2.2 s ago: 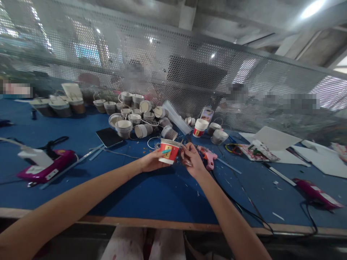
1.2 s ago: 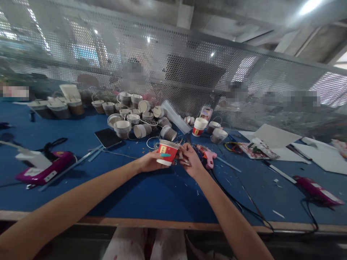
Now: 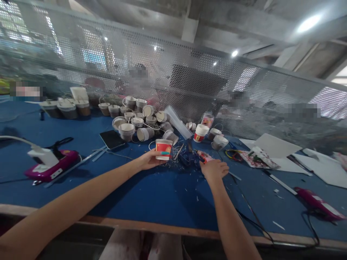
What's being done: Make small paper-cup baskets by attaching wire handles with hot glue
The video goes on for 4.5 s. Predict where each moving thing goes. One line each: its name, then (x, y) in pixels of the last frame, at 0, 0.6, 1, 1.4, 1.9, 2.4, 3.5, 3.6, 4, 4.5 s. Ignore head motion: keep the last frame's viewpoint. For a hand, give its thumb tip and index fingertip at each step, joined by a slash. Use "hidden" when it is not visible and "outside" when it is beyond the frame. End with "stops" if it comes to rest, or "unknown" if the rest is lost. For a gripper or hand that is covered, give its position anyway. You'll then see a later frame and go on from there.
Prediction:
pink hot glue gun: (206, 157) (209, 146) (191, 145) (188, 146) (188, 146) (188, 145) (191, 145) stops
right hand: (201, 161)/(216, 160) (203, 149)/(208, 152) (185, 152)/(192, 152) (183, 153)/(189, 153) (185, 153)/(189, 154) (187, 153)/(190, 153) (190, 152)/(192, 153) stops

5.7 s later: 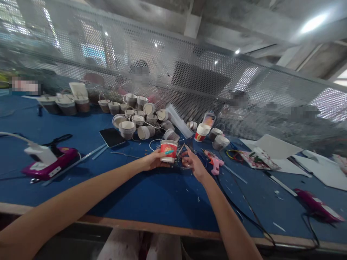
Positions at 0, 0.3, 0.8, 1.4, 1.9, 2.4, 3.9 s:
pink hot glue gun: (215, 161) (215, 161) (215, 161) (215, 161) (215, 161) (215, 161) (198, 146)
right hand: (188, 149)/(182, 159) (192, 154)/(191, 166) (196, 147)/(195, 156) (193, 149)/(193, 157) (189, 149)/(187, 158) (185, 150)/(183, 158) (191, 151)/(197, 149)

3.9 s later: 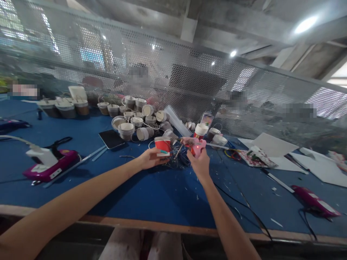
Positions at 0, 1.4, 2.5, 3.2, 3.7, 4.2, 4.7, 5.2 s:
red paper cup: (163, 147) (162, 147) (162, 146) (161, 145) (162, 146) (166, 151) stops
pink hot glue gun: (196, 145) (190, 145) (190, 146) (204, 151) (209, 159) stops
left hand: (161, 152)/(167, 148) (162, 152)/(166, 146) (160, 152)/(164, 149) (156, 150)/(167, 146) (160, 152)/(167, 147) (166, 157)/(170, 149) (164, 156)/(171, 150) (167, 158)/(171, 151)
right hand: (189, 150)/(195, 148) (187, 153)/(190, 151) (188, 154)/(190, 152) (198, 154)/(206, 153) (179, 152)/(178, 155) (191, 148)/(189, 159) (191, 147)/(189, 156) (194, 145)/(191, 155)

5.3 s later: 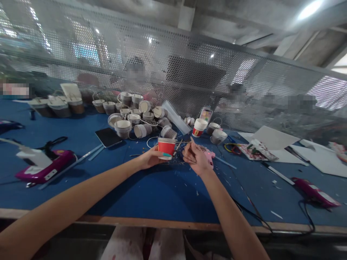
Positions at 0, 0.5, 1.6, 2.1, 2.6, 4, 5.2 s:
pink hot glue gun: (209, 155) (209, 155) (209, 155) (209, 155) (205, 150) (187, 142) (187, 141)
left hand: (165, 155)/(171, 148) (163, 156)/(172, 148) (160, 156)/(174, 151) (161, 151)/(169, 147) stops
right hand: (192, 141)/(189, 150) (188, 142)/(186, 151) (180, 145)/(180, 153) (201, 145)/(208, 144) (199, 148)/(206, 151) (182, 148)/(189, 148) (185, 148)/(189, 148)

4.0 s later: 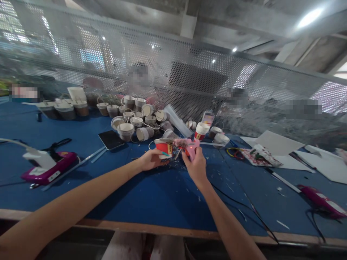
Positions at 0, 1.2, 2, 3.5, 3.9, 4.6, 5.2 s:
pink hot glue gun: (189, 146) (189, 145) (191, 145) (208, 151) (212, 160) stops
right hand: (184, 152)/(191, 152) (186, 152)/(191, 152) (188, 151)/(192, 152) (203, 154)/(212, 152) (183, 154)/(184, 148) (195, 147)/(197, 158) (191, 147)/(194, 156)

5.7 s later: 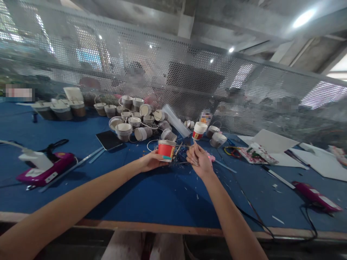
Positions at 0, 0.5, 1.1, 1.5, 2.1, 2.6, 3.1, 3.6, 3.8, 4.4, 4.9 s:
red paper cup: (166, 150) (167, 152) (167, 152) (167, 151) (167, 156) (168, 159) (165, 155) (162, 150) (162, 149) stops
pink hot glue gun: (210, 157) (210, 157) (210, 157) (210, 157) (210, 157) (210, 157) (210, 157) (202, 153) (203, 153) (191, 144) (188, 145)
left hand: (165, 158)/(169, 152) (167, 159)/(170, 153) (164, 159)/(171, 153) (162, 159)/(171, 152) (160, 165)/(175, 156) (157, 167)/(176, 159) (158, 161)/(172, 155) (161, 154)/(168, 148) (160, 153)/(165, 148) (162, 151)/(165, 145) (164, 152)/(165, 145)
right hand: (194, 144)/(196, 155) (198, 144)/(198, 154) (192, 145)/(194, 154) (189, 146)/(190, 153) (183, 148)/(185, 155) (180, 149)/(182, 155) (183, 147)/(180, 152) (198, 157)/(211, 153) (202, 156)/(208, 156) (184, 151)/(195, 152) (183, 153)/(192, 152)

